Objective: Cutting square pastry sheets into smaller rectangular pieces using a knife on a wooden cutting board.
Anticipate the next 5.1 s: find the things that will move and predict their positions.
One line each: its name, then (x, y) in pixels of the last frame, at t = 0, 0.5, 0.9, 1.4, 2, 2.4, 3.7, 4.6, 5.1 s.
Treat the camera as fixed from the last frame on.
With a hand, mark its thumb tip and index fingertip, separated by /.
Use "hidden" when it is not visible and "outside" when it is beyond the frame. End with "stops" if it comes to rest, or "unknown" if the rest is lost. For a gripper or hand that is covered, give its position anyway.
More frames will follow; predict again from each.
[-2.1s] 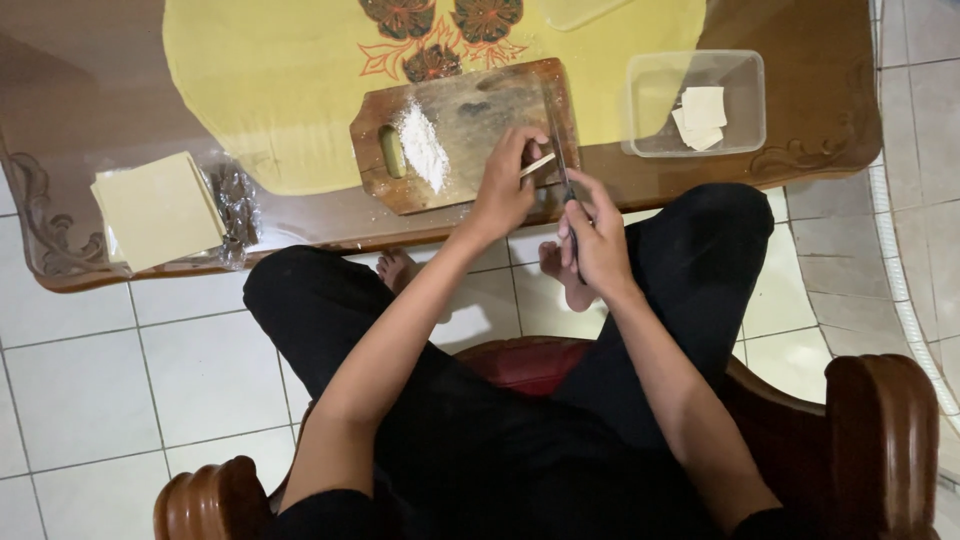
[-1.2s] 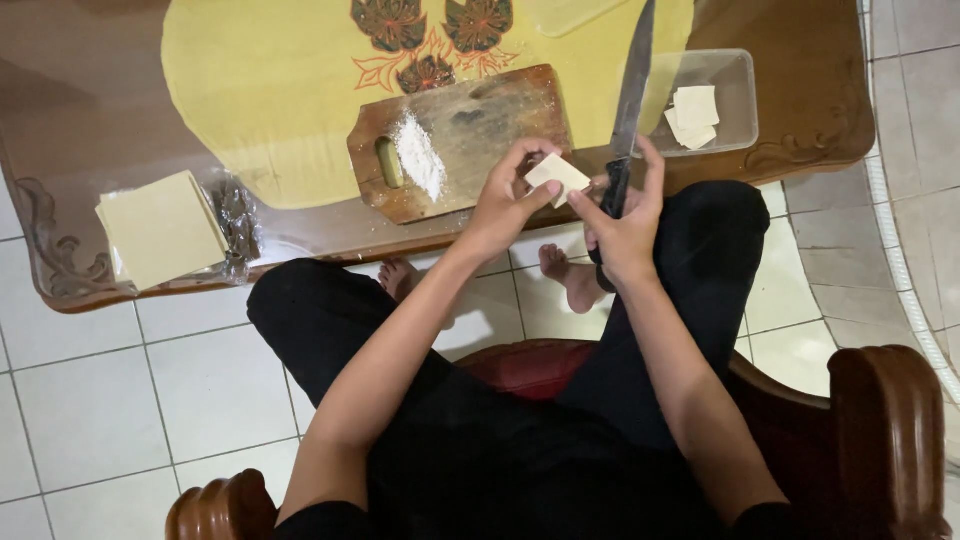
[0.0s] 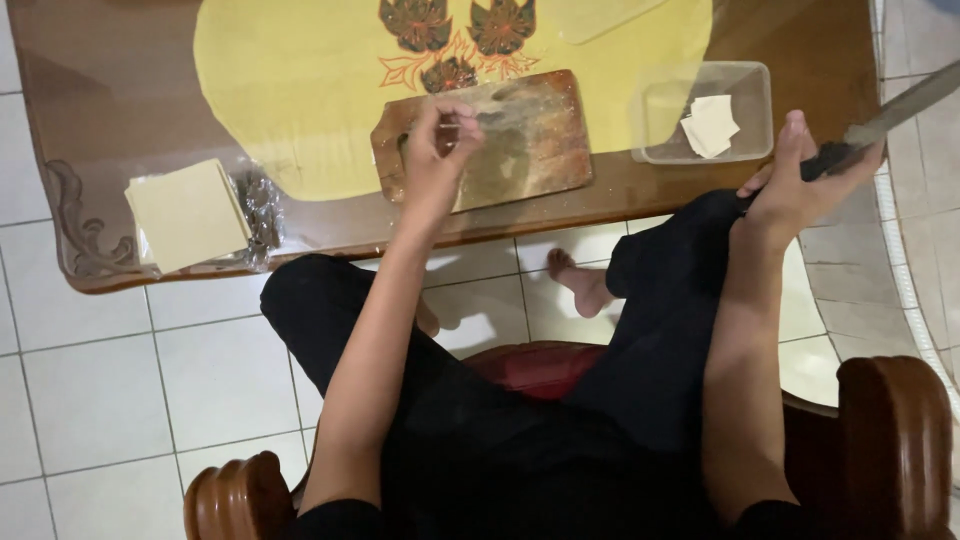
black-handled kitchen knife: (870, 129) (566, 132) (557, 138) (558, 137) (560, 135) (559, 135) (594, 114) (520, 151) (514, 169)
large square pastry sheet: (186, 214) (186, 214) (179, 206) (179, 205) (178, 203) (177, 201) (463, 138) (504, 133) (493, 132)
left hand: (479, 134)/(471, 116) (166, 185)/(127, 178) (248, 209)/(128, 203) (239, 213)/(132, 195) (237, 211)/(125, 193) (237, 214)/(121, 196) (426, 120)/(444, 102) (498, 152)/(501, 127) (484, 154)/(492, 123)
right hand: (800, 120)/(877, 129) (572, 177)/(587, 156) (566, 183)/(582, 159) (565, 180)/(582, 159) (567, 179)/(582, 158) (566, 180)/(583, 158) (597, 157)/(605, 140) (555, 186)/(548, 183) (541, 197)/(536, 192)

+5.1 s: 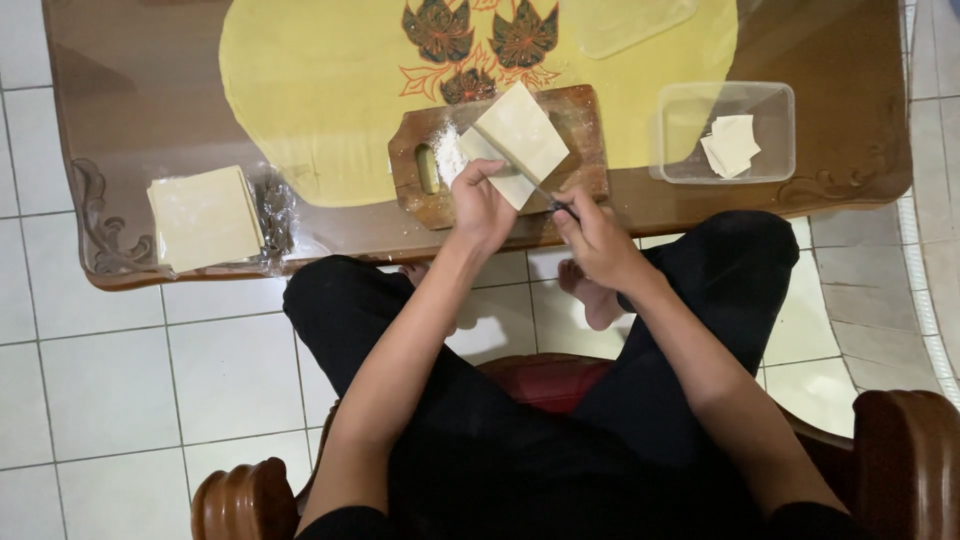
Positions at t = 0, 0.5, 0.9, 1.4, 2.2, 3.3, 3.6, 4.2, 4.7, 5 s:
black-handled kitchen knife: (533, 183) (526, 189) (556, 166) (553, 161) (523, 194) (519, 190) (544, 160) (519, 188) (536, 171) (536, 176)
large square pastry sheet: (513, 144) (516, 148) (515, 149) (519, 157) (519, 169) (506, 164) (507, 163) (499, 160) stops
left hand: (503, 166)/(512, 134) (512, 176)/(522, 131) (509, 176)/(515, 143) (511, 184)/(519, 157) (513, 182)/(532, 148) (496, 164)/(521, 139) (498, 166)/(521, 136) (499, 164)/(519, 122) (504, 178)/(519, 122) (499, 167)/(514, 123)
right hand: (560, 213)/(554, 207) (552, 220)/(545, 214) (573, 190)/(569, 175) (570, 191)/(569, 179) (541, 224)/(539, 211) (542, 225)/(541, 209) (564, 204)/(557, 204) (549, 221)/(541, 221) (558, 209)/(556, 204) (555, 213)/(554, 208)

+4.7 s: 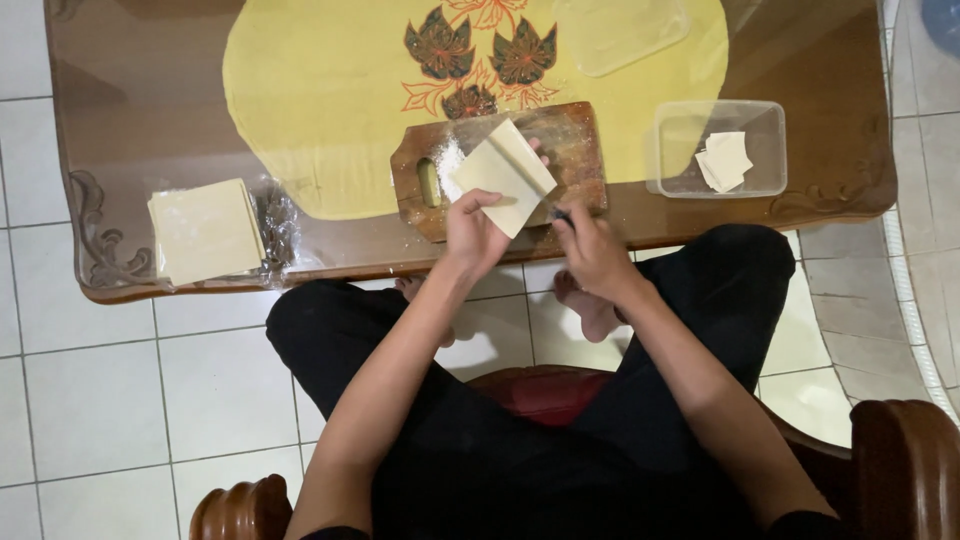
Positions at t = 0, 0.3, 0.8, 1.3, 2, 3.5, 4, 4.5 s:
black-handled kitchen knife: (535, 186) (536, 191) (543, 177) (536, 185) (532, 200) (522, 203) (561, 174) (525, 197)
left hand: (505, 193)/(519, 139) (500, 182)/(514, 139) (497, 189)/(507, 151) (496, 187)/(506, 143) (502, 189)/(517, 148) (489, 182)/(504, 153) (496, 185)/(508, 162) (505, 195)/(520, 179)
right hand: (558, 223)/(555, 218) (555, 227)/(554, 222) (562, 215)/(564, 209) (558, 218)/(561, 211) (549, 224)/(552, 211) (544, 228)/(538, 220) (575, 201)/(577, 193) (552, 224)/(546, 222)

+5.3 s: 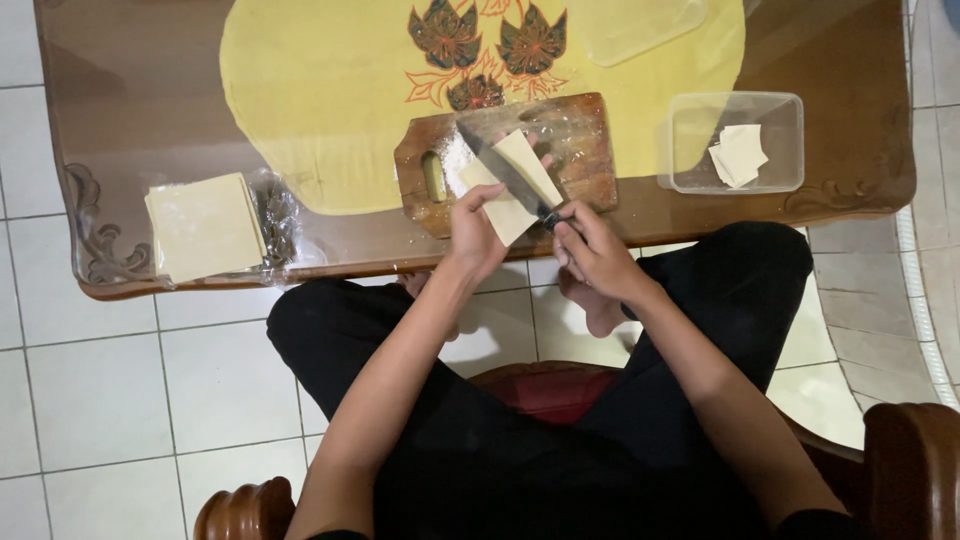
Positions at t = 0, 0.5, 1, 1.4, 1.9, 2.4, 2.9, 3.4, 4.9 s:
black-handled kitchen knife: (530, 198) (548, 182) (546, 176) (556, 179) (554, 173) (541, 179) (531, 186) (519, 195) (528, 192)
large square pastry sheet: (510, 185) (501, 182) (496, 173) (497, 169) (493, 172) (501, 167) stops
left hand: (509, 163)/(529, 144) (495, 177)/(510, 163) (487, 179)/(498, 155) (485, 172)/(497, 150) (483, 174)/(493, 152) (497, 166)/(511, 116) (498, 161)/(512, 132) (501, 180)/(511, 123) (504, 174)/(516, 142)
right hand: (562, 222)/(553, 220) (582, 206)/(566, 222) (573, 208)/(562, 226) (572, 205)/(575, 218) (586, 200)/(574, 234) (568, 210)/(564, 234) (567, 213)/(554, 243) (556, 218)/(553, 251) (563, 211)/(554, 248)

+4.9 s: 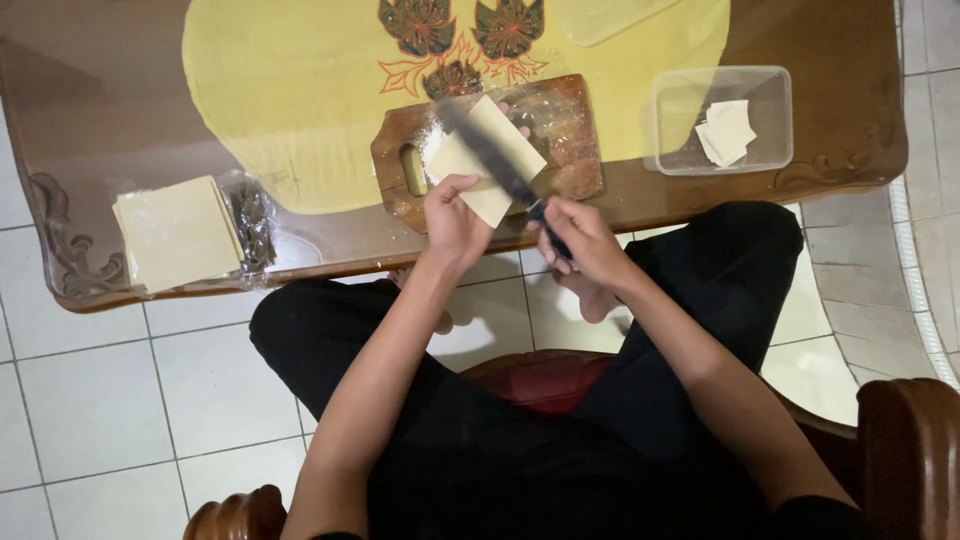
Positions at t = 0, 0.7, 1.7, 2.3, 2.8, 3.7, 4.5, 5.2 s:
black-handled kitchen knife: (511, 181) (530, 170) (516, 179) (540, 159) (528, 168) (528, 173) (550, 162) (535, 167)
left hand: (485, 164)/(497, 130) (486, 178)/(495, 149) (469, 167)/(487, 132) (468, 166)/(481, 134) (464, 168)/(478, 137) (469, 170)/(484, 139) (469, 168)/(484, 137) (484, 188)/(494, 162)
right hand: (548, 200)/(540, 238) (554, 197)/(551, 223) (543, 206)/(543, 226) (565, 195)/(559, 214) (561, 199)/(541, 224) (553, 204)/(542, 219) (564, 188)/(558, 199) (555, 197)/(549, 221)

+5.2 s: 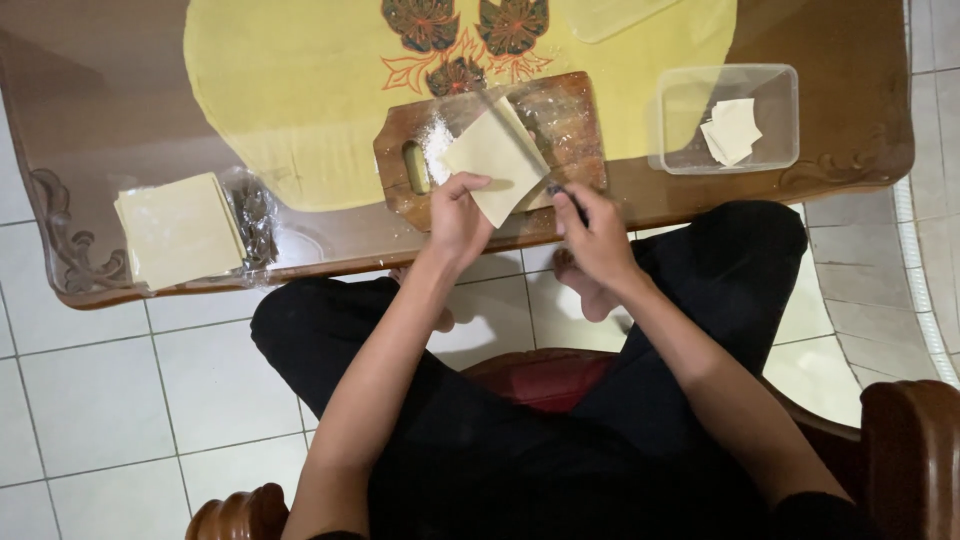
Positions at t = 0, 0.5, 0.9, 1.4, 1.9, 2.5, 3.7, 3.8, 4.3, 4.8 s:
black-handled kitchen knife: (537, 165) (532, 175) (533, 175) (564, 138) (641, 84) (443, 106) (516, 174) (504, 180) (515, 174) (523, 158)
large square pastry sheet: (495, 160) (500, 167) (492, 165) (484, 161) (538, 148) (526, 194) (476, 159) (472, 158) (462, 152) (460, 150)
left hand: (485, 186)/(495, 160) (495, 180)/(501, 148) (480, 172)/(497, 148) (472, 150)/(488, 120) (481, 165)/(499, 138) (526, 192)/(572, 175) (472, 175)/(476, 152) (471, 172)/(477, 149) (452, 163)/(464, 135) (451, 168)/(460, 142)
right hand: (557, 195)/(551, 220) (549, 203)/(544, 223) (551, 198)/(544, 221) (574, 181)/(568, 197) (587, 130)/(615, 126) (491, 142)/(505, 125) (536, 206)/(537, 217) (528, 210)/(535, 219) (535, 202)/(538, 216) (547, 192)/(547, 203)

